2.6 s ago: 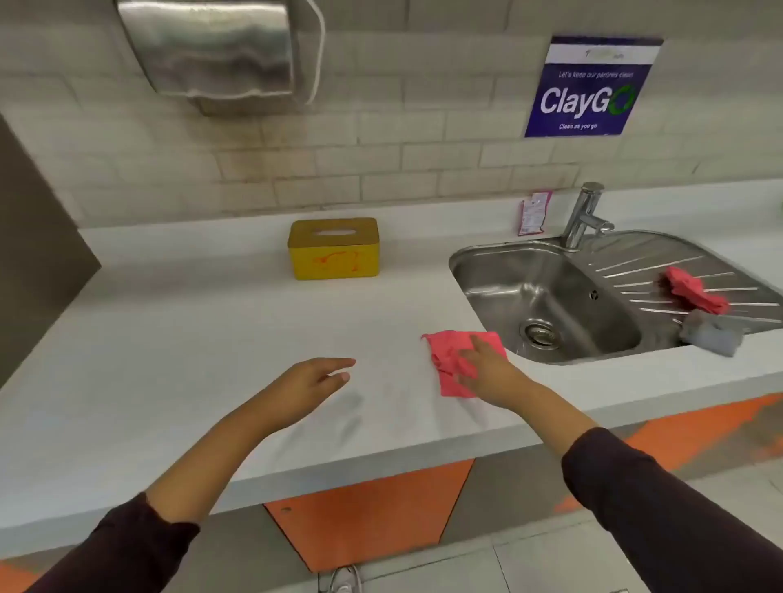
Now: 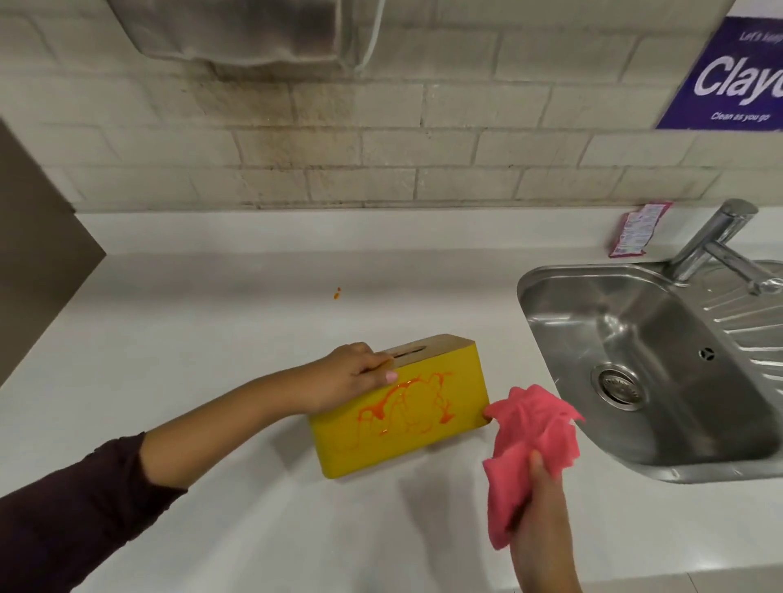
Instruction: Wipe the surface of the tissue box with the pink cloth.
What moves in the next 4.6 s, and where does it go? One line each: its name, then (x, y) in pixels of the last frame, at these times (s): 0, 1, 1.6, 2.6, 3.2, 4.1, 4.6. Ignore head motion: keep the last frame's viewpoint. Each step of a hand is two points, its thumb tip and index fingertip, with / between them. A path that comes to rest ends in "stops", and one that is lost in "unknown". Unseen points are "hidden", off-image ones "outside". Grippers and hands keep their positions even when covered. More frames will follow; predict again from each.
yellow tissue box: (400, 406) (382, 404) (381, 409) (378, 410) (376, 408) (374, 406) (371, 401)
pink cloth: (529, 452) (456, 392) (453, 402) (456, 413) (450, 410) (439, 414) (423, 413)
left hand: (396, 373)/(403, 372) (398, 355)/(420, 346) (398, 359)/(420, 348) (393, 346)/(419, 350) (391, 343)/(419, 355) (388, 332)/(415, 348) (388, 326)/(417, 342)
right hand: (529, 443)/(514, 427) (450, 410)/(442, 376) (443, 415)/(431, 379) (438, 407)/(426, 374) (429, 401)/(417, 361) (417, 402)/(406, 362) (395, 406)/(379, 371)

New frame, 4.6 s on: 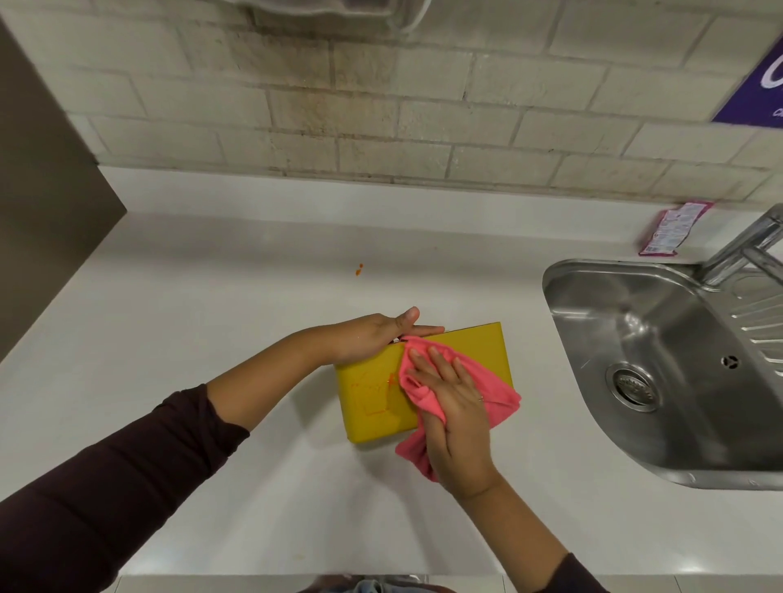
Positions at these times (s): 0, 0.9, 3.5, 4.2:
yellow tissue box: (414, 381) (421, 375) (397, 354) (379, 355)
pink cloth: (453, 397) (440, 411) (535, 412) (427, 357)
left hand: (422, 306)/(450, 326) (418, 302)/(447, 328) (352, 301)/(377, 319) (348, 302)/(371, 318)
right hand: (424, 388)/(410, 351) (419, 405)/(392, 381) (555, 358)/(531, 343) (430, 340)/(411, 294)

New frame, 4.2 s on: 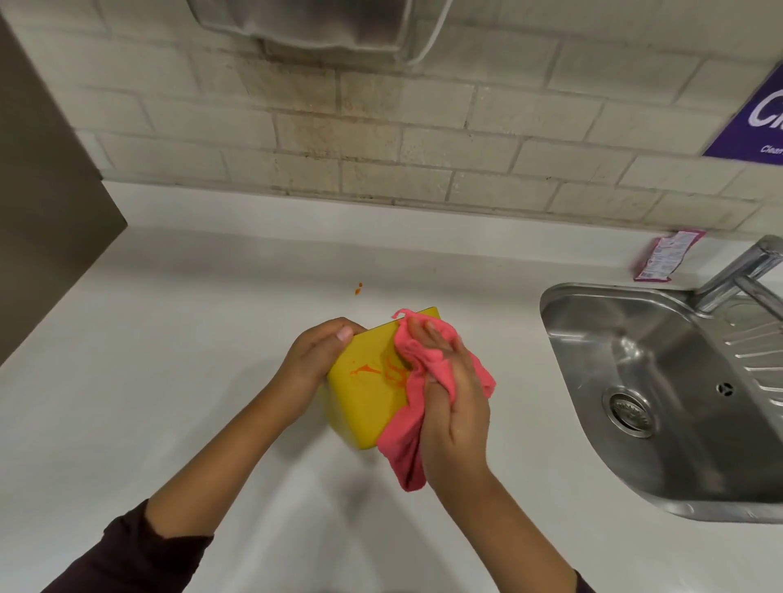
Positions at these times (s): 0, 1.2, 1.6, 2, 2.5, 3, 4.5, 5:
yellow tissue box: (379, 381) (378, 373) (380, 376) (379, 377) (383, 377) (386, 376) (306, 416) (368, 416)
pink cloth: (428, 385) (425, 390) (430, 393) (415, 398) (408, 399) (404, 410) hidden (491, 412)
left hand: (350, 327)/(372, 343) (347, 324)/(370, 340) (347, 326)/(369, 337) (354, 330)/(374, 340) (347, 329)/(372, 339) (352, 330)/(373, 344) (290, 332)/(303, 374) (302, 378)/(317, 399)
right hand: (431, 367)/(412, 322) (443, 363)/(410, 333) (432, 378)/(399, 347) (401, 390)/(368, 349) (392, 397)/(354, 362) (390, 405)/(350, 377) unknown

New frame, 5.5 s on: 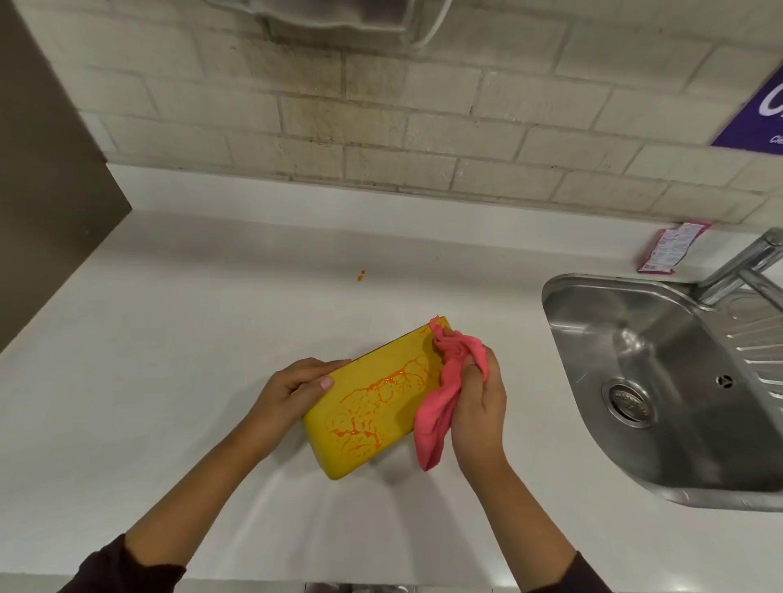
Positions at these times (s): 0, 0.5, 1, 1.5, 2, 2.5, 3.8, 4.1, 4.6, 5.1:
yellow tissue box: (376, 401) (376, 395) (376, 403) (374, 406) (377, 410) (381, 405) (385, 402) (387, 395) stops
pink cloth: (448, 381) (442, 388) (443, 376) (435, 387) (438, 391) (437, 393) (449, 406) (419, 418) (420, 421) (412, 433)
left hand: (331, 377)/(352, 363) (333, 385)/(350, 358) (337, 394)/(355, 360) (338, 397)/(354, 358) (342, 404)/(355, 356) (345, 408)/(359, 363) (342, 403)/(355, 359) (337, 396)/(353, 357) (343, 403)/(361, 364) (341, 401)/(356, 353)
right hand: (469, 360)/(448, 336) (439, 366)/(421, 336) (466, 335)/(446, 314) (447, 348)/(430, 321) (448, 342)/(434, 320) (444, 359)/(426, 332) (456, 373)/(428, 358) (416, 399)/(392, 367) (417, 403)/(393, 370) (410, 413)/(377, 393)

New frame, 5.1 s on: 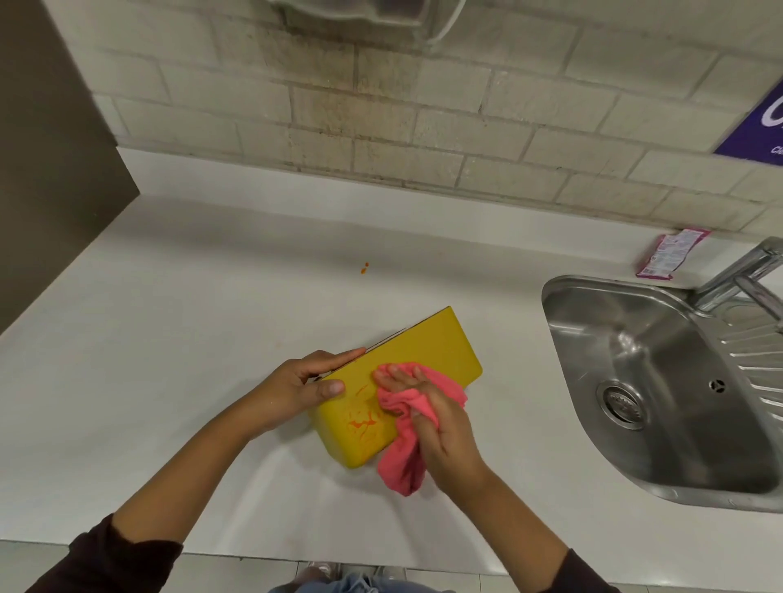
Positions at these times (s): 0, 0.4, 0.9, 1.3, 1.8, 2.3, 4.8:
yellow tissue box: (394, 384) (396, 379) (396, 375) (398, 374) (389, 369) stops
pink cloth: (412, 418) (394, 418) (392, 417) (389, 410) (375, 416) (369, 417) hidden
left hand: (346, 382)/(360, 340) (343, 380)/(358, 338) (343, 376)/(356, 336) (343, 371)/(358, 335) (341, 364)/(358, 332) (338, 355)/(360, 329) (428, 314)/(415, 317)
right hand: (411, 399)/(380, 379) (392, 396)/(364, 367) (385, 402)/(355, 379) (376, 389)/(348, 370) (357, 397)/(332, 375) (353, 400)/(326, 382) unknown

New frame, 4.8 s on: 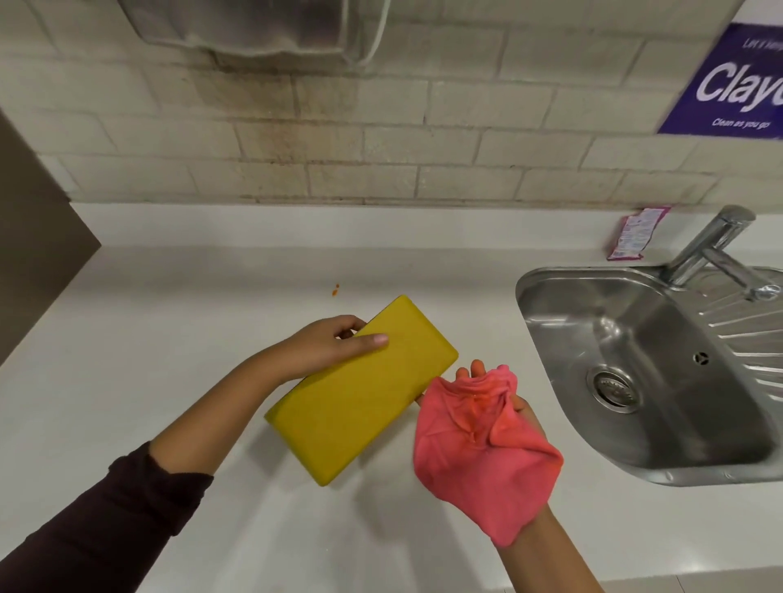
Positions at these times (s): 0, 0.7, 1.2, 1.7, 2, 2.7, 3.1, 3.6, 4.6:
yellow tissue box: (361, 391) (352, 367) (345, 363) (348, 367) (349, 374) (330, 376) (318, 379) (318, 370) (312, 358)
pink cloth: hidden hidden (457, 431) (488, 482) (474, 476) (415, 354) (363, 328) stops
left hand: (388, 334)/(380, 337) (344, 355)/(327, 349) (314, 367)/(312, 349) (316, 369)/(313, 350) (318, 380)/(314, 356) (288, 365)/(308, 345) (288, 357)/(306, 342) (284, 346)/(301, 336) (277, 338)/(294, 333)

